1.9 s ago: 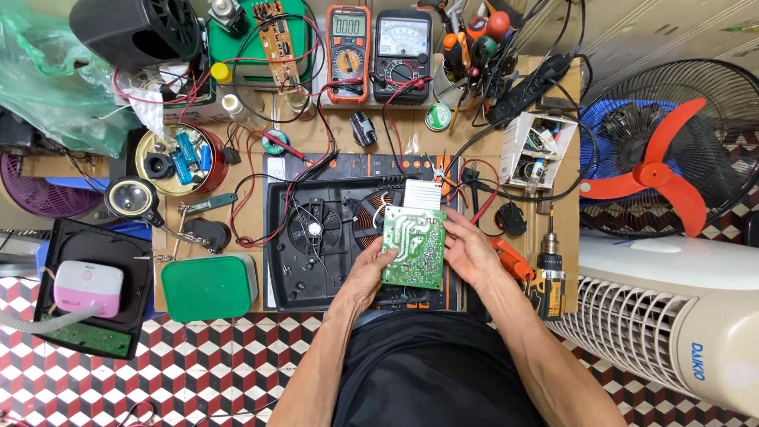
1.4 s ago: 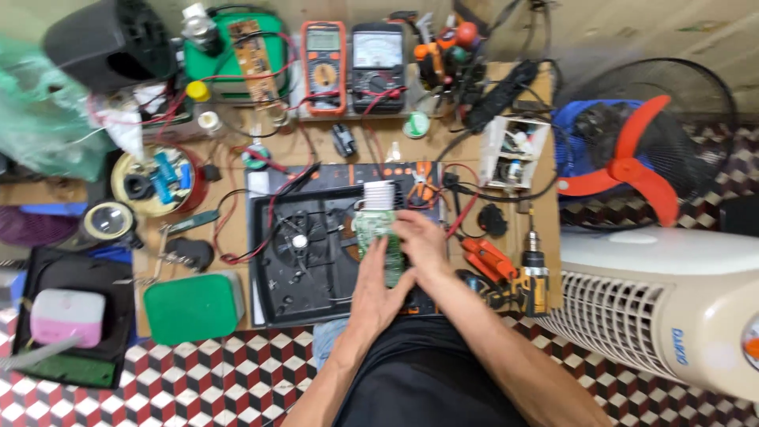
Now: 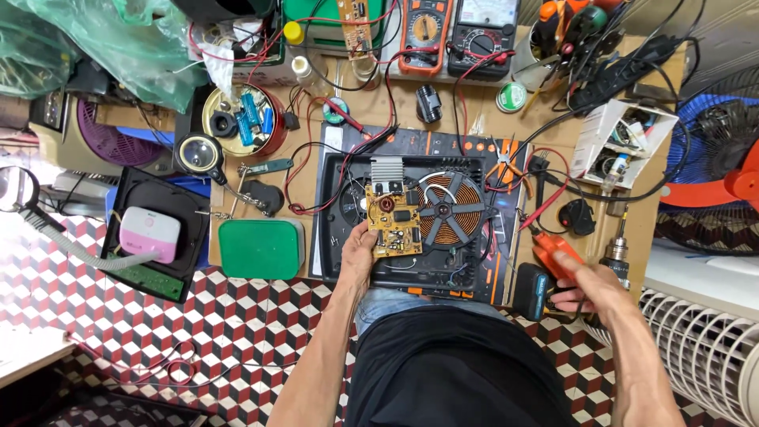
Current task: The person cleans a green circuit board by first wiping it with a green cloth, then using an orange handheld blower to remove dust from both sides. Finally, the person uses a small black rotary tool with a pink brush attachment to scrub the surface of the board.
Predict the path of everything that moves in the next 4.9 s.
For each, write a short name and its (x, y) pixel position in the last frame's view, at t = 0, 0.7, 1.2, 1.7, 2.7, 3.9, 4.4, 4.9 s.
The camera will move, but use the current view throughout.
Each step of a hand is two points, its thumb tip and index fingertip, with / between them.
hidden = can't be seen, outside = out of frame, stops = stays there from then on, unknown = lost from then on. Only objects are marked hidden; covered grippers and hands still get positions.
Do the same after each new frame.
orange pistol-grip power tool: (557, 257) (558, 258) (581, 267) (627, 282) (516, 279) (501, 281) (497, 280) (495, 281)
left hand: (373, 230)/(376, 220) (367, 230)/(373, 217) (359, 229)/(369, 219) (358, 239)/(367, 223) (380, 243)/(370, 231) (389, 235)/(372, 235) (380, 244)/(366, 233) (368, 247)/(368, 234)
right hand: (559, 255)/(569, 272) (550, 260)/(543, 253) (562, 300)/(576, 296) (582, 280)/(623, 256) (485, 288)/(485, 292) (474, 295)/(476, 298) (471, 293)/(473, 295) (470, 294)/(470, 292)

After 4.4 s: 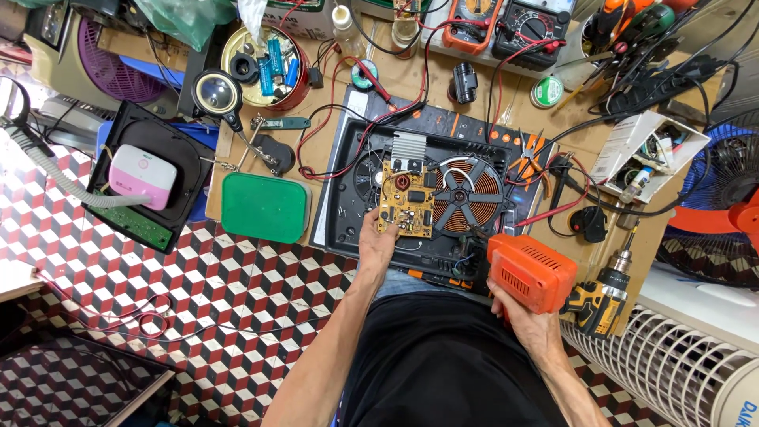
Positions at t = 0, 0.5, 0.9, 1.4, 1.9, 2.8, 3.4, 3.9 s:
green and tan circuit board with heatsink: (407, 197) (408, 197) (407, 199) (407, 200) (434, 210) stops
orange pistol-grip power tool: (530, 274) (529, 274) (530, 275) (532, 273) (530, 233) (528, 238) stops
left hand: (399, 223)/(385, 209) (387, 223)/(388, 210) (385, 222)/(392, 212) (386, 211)/(396, 209) (415, 229)/(425, 225) (424, 234)/(429, 227) stops
right hand: (493, 283)/(493, 286) (491, 284)/(490, 283) (492, 284)/(491, 286) (492, 280)/(491, 284) (489, 236)/(495, 220) (490, 235)/(496, 221) stops

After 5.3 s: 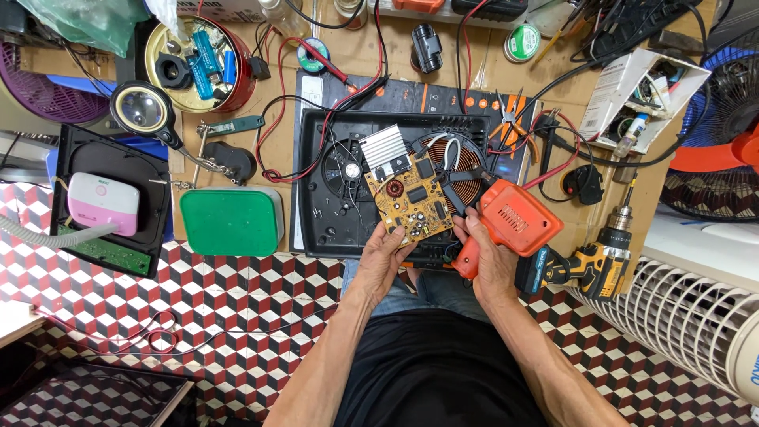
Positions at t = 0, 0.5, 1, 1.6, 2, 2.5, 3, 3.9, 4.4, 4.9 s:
green and tan circuit board with heatsink: (407, 196) (406, 196) (405, 196) (402, 197) (402, 197) (404, 199) (403, 195) (421, 187) (408, 130) (379, 125)
orange pistol-grip power tool: (516, 219) (517, 219) (516, 219) (515, 217) (516, 216) (514, 216) (517, 216) (549, 195) (539, 226) (488, 217)
left hand: (401, 228)/(404, 213) (399, 227)/(404, 213) (398, 228)/(404, 214) (397, 226)/(402, 214) (398, 225)/(403, 214) (402, 229)/(408, 219) (396, 236)/(400, 221) (409, 205)/(422, 169) (406, 117)/(413, 109) (365, 100)/(376, 97)
right hand: (473, 220)/(479, 207) (474, 219)/(480, 205) (473, 219)/(480, 205) (471, 217)/(477, 205) (472, 216)/(478, 205) (470, 217)/(476, 203) (469, 216)/(475, 196) (492, 196)/(497, 171) (484, 228)/(474, 229) (436, 218)/(434, 224)

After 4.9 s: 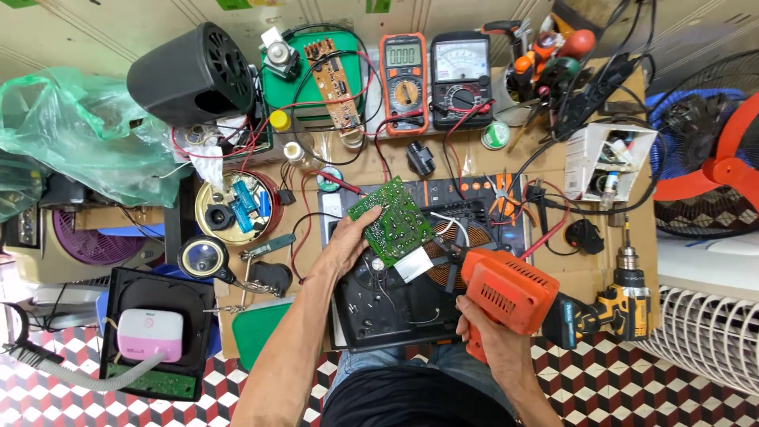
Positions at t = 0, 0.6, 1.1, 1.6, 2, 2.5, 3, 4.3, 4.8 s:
orange pistol-grip power tool: (508, 292) (457, 246) (464, 246) (463, 243) stops
left hand: (378, 209)/(385, 202) (368, 209)/(376, 206) (381, 221)/(380, 210) (394, 220)/(395, 211) stops
right hand: (462, 302)/(462, 306) (426, 263)/(429, 270) (430, 263)/(432, 268) (434, 258)/(439, 249) (430, 254)/(436, 230) (432, 257)/(436, 247) (430, 257)/(434, 256) stops

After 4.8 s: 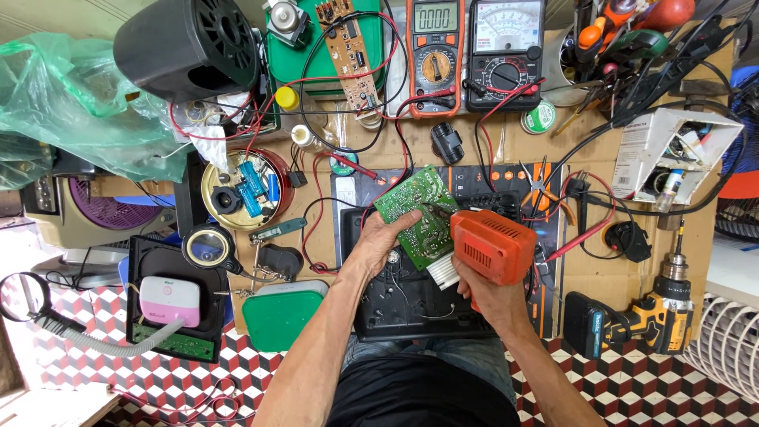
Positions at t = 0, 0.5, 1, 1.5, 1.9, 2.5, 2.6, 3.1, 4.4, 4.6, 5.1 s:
left hand: (418, 215)/(418, 198) (420, 213)/(420, 201) (421, 213)/(421, 197) (421, 214)/(419, 201) (420, 215)/(419, 205) (419, 214)/(419, 206) (420, 213)/(420, 204) (420, 214)/(419, 204) (419, 214)/(420, 207) (419, 213)/(422, 205) (419, 216)/(423, 215)

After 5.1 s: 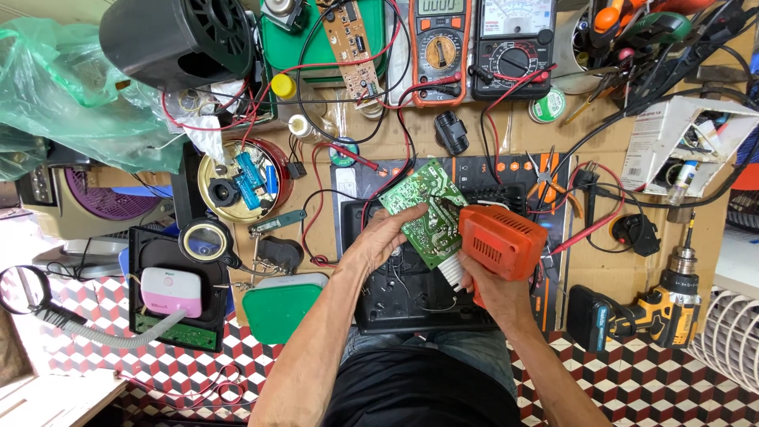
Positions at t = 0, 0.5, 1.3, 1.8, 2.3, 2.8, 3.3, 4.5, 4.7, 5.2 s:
green and tan circuit board with heatsink: (427, 213) (437, 215) (461, 236) (463, 253) (490, 294) (488, 289) (493, 293) outside stops
orange pistol-grip power tool: (502, 242) (524, 256) (564, 256) (550, 267) (539, 263) stops
small black electronic component: hidden hidden hidden hidden hidden hidden hidden (468, 334) (475, 338) (482, 349)
left hand: (423, 210)/(427, 209) (428, 210)/(433, 200) (442, 226)/(443, 209) (452, 247)/(448, 226) (442, 299)/(478, 267) (456, 291)/(477, 271) (468, 273)/(468, 259) (460, 352)/(468, 323) (460, 356)/(469, 328) (466, 362)/(477, 340)
right hand: (462, 256)/(463, 260) (483, 268)/(478, 266) (565, 250)/(539, 243) (568, 301)/(550, 291) (514, 293)/(507, 272) (507, 295)/(499, 272) (501, 287)/(494, 264) (482, 344)/(475, 324) (484, 350)/(483, 328) (505, 365)/(499, 338)

